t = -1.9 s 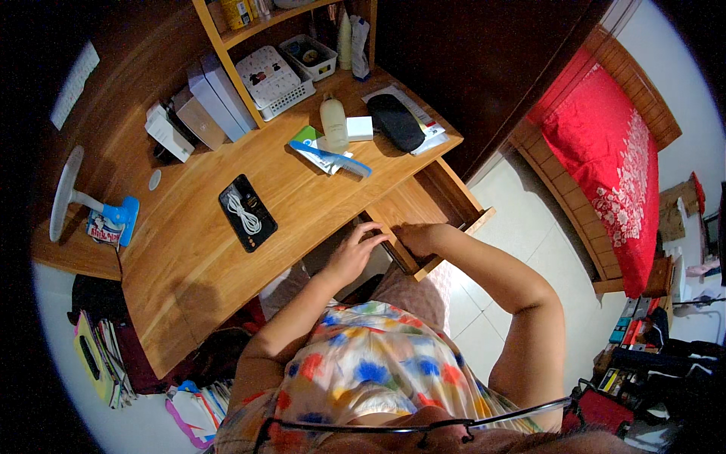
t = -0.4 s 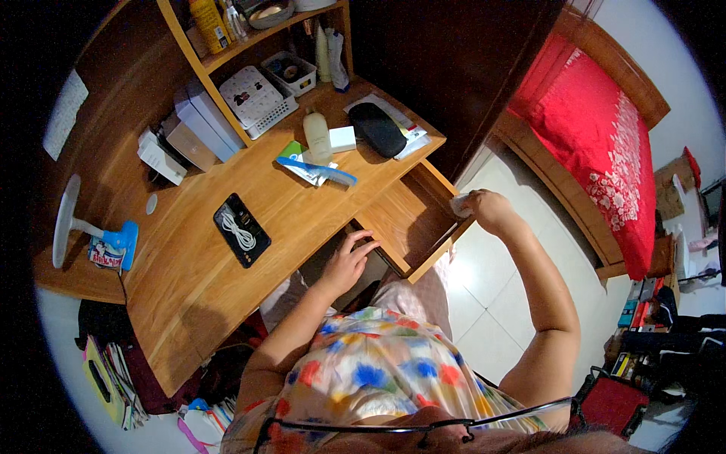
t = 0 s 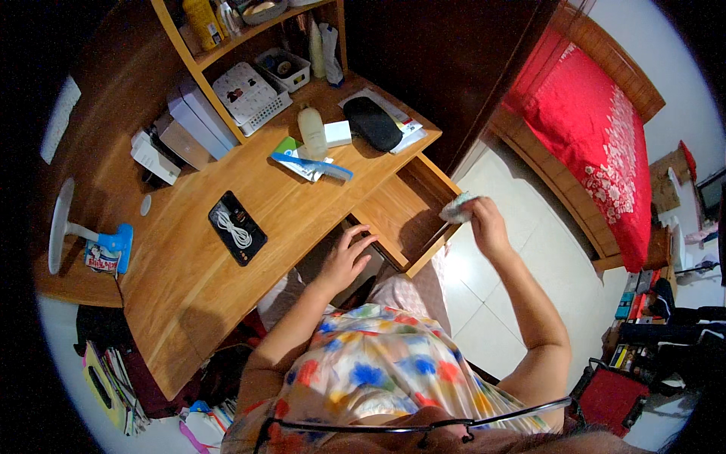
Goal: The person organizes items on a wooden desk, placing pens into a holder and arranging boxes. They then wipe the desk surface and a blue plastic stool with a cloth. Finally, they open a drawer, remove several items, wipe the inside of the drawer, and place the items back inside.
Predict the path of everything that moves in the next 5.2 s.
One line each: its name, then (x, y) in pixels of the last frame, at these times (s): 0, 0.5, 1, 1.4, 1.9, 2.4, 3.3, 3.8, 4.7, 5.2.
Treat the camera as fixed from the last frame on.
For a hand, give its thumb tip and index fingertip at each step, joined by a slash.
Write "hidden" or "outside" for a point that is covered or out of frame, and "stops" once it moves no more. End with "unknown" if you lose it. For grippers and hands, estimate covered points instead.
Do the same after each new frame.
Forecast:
pale green cleaning cloth: (456, 209) (451, 223) (478, 192) (424, 252) (480, 199) (409, 268) (472, 197) (377, 219) (388, 245) (372, 212)
left hand: (367, 258)/(376, 237) (366, 258)/(376, 237) (367, 258)/(376, 235) (379, 259)/(382, 237) (396, 275)/(401, 256) (391, 271)/(401, 254) (388, 269)/(395, 246) (368, 266)/(361, 235) (369, 265)/(358, 224) (365, 268)/(358, 229)
right hand: (470, 214)/(465, 208) (453, 237)/(452, 227) (479, 199)/(483, 194) (427, 265)/(430, 257) (479, 203)/(485, 202) (409, 287)/(411, 276) (477, 200)/(478, 194) (400, 229)/(384, 216) (407, 246)/(386, 245) (385, 209)/(371, 205)

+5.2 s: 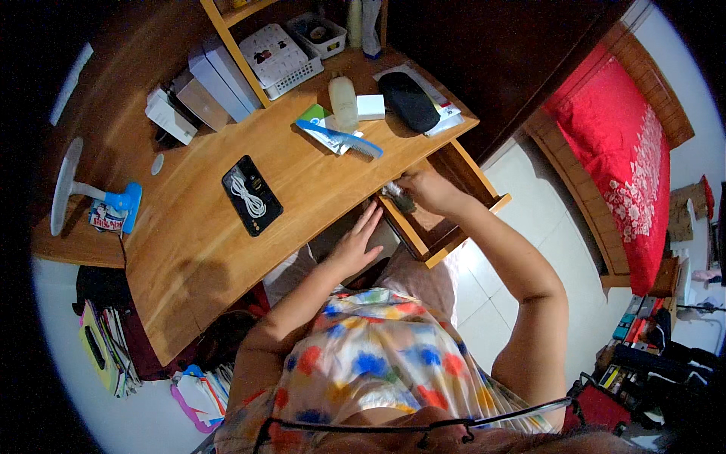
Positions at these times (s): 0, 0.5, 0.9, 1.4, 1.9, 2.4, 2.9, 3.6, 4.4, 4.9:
pale green cleaning cloth: (397, 193) (400, 219) (416, 238) (490, 178) (453, 154) (479, 179) (479, 212) (360, 232) (196, 201) (202, 202)
left hand: (382, 250)/(380, 209) (381, 250)/(378, 213) (379, 248)/(380, 208) (398, 249)/(410, 217) (396, 250)/(412, 219) (396, 250)/(411, 220) (394, 250)/(409, 225) (374, 240)/(369, 201) (235, 218)/(222, 193) (269, 229)/(250, 201)
right hand: (411, 192)/(397, 185) (420, 234)/(405, 229) (431, 249)/(434, 245) (502, 202)/(500, 195) (461, 161)/(451, 146) (488, 195)/(493, 190) (474, 231)/(466, 218) (374, 244)/(372, 219) (343, 220)/(331, 196) (264, 208)/(267, 170)

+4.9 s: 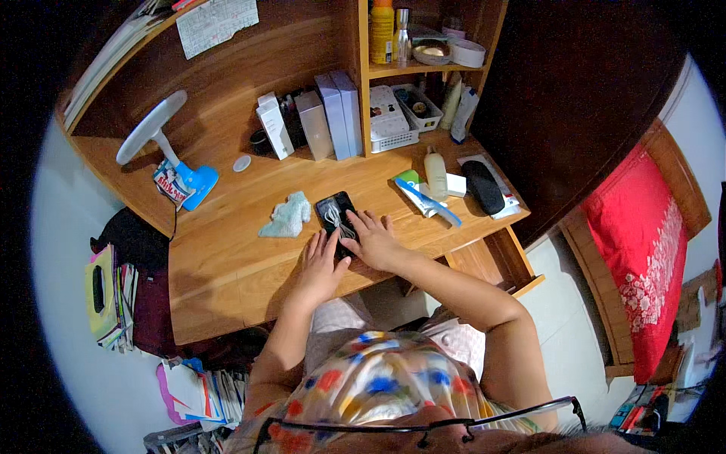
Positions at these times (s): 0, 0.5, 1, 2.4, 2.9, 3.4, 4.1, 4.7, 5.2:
flat black case with coiled white cable: (338, 222) (375, 213) (513, 233) (492, 256) (484, 263) (493, 259) hidden hidden hidden
black oval pouch: (482, 186) (482, 186) (482, 186) (503, 270) (493, 293) (499, 292) (519, 263) (543, 268) (543, 268)
left hand: (346, 260)/(334, 231) (374, 259)/(365, 222) (456, 227)/(476, 203) (464, 290)/(512, 270) (453, 314)/(498, 293) (451, 310)/(497, 291) (495, 277)/(509, 263) (495, 246)/(505, 223) (479, 239)/(488, 212)
right hand: (344, 241)/(353, 211) (389, 227)/(385, 204) (522, 249)/(524, 228) (502, 266)/(499, 253) (493, 269)/(490, 259) (477, 294)/(470, 282) (520, 271)/(515, 267) (521, 226)/(522, 215) (497, 189)/(510, 197)

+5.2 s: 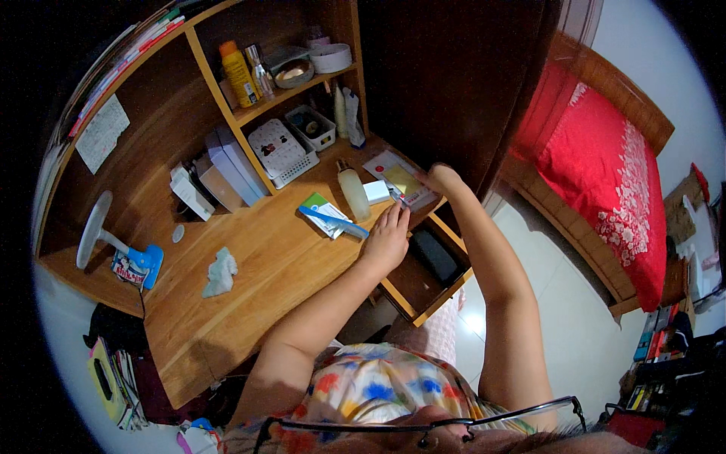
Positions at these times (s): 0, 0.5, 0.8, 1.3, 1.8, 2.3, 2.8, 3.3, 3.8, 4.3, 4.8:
stack of papers and packets: (402, 180) (404, 180) (402, 179) (430, 180) (427, 228) (437, 231) (450, 224) (429, 241) (435, 258) (453, 271) (409, 267)
left hand: (405, 238)/(405, 208) (405, 236)/(407, 211) (404, 237)/(406, 211) (400, 222)/(398, 201) (410, 245)/(414, 232) (409, 245)/(411, 236) (406, 245)/(401, 234) (416, 254)/(420, 241) (430, 266)/(425, 253) (408, 288)/(411, 277) (387, 290)/(388, 285)
right hand: (413, 179)/(431, 183) (417, 188)/(429, 182) (415, 189)/(426, 184) (447, 189)/(450, 188) (453, 231)/(452, 229) (469, 238)/(468, 234) (482, 232)/(483, 225) (453, 255)/(451, 235) (439, 268)/(451, 244) (463, 277)/(463, 256) (412, 271)/(414, 241)

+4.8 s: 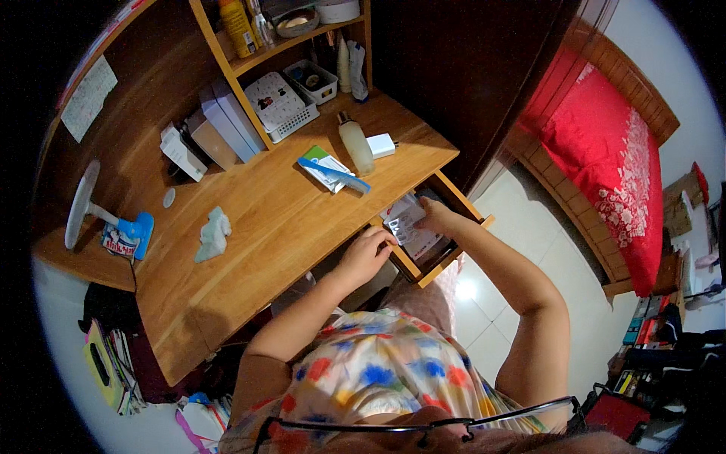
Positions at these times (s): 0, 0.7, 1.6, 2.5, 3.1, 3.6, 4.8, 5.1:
stack of papers and packets: (413, 226) (415, 228) (432, 230) stops
white charger block: (381, 145) (381, 145) (381, 145) (395, 156) (422, 244) (418, 252) hidden hidden
frosted glass bottle: (355, 144) (355, 144) (355, 144) (357, 152) (398, 156) (420, 174) (439, 225) (442, 234)
left hand: (391, 249)/(391, 244) (407, 244)/(412, 230) (409, 243)/(412, 235) (348, 152)/(365, 144) (387, 165)/(409, 147) (406, 182)/(430, 165) (434, 227)/(449, 221) (434, 235)/(449, 228)
right hand: (415, 231)/(417, 200) (437, 230)/(430, 228) (436, 194)/(433, 188) (395, 170)/(403, 146) (428, 256)/(430, 237) (423, 254)/(414, 245) (461, 244)/(465, 234) (459, 248)/(463, 233)

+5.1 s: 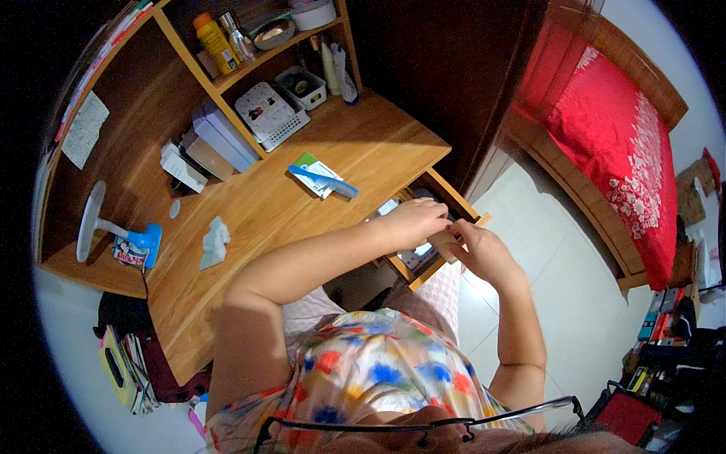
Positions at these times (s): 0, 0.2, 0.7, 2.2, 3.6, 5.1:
wooden desk drawer: (424, 229) (424, 229) (424, 229) (424, 229) (424, 229) (405, 214)
frosted glass bottle: (434, 235) (428, 236) (414, 237) hidden hidden hidden
blue comb: (324, 179) (324, 179) (324, 179) (287, 194) (435, 225) hidden
green and white packet: (314, 175) (314, 175) (314, 175) (308, 179) (413, 233) hidden
left hand: (427, 236)/(442, 228) (418, 235)/(434, 224) (415, 232)/(421, 228) (337, 199)/(325, 148) (420, 246)/(413, 212) (384, 251)/(368, 202)
right hand: (451, 249)/(454, 233) (443, 245)/(444, 230) (428, 259)/(429, 251) (356, 198)/(351, 184) (452, 234)/(459, 229) (412, 196)/(418, 172)

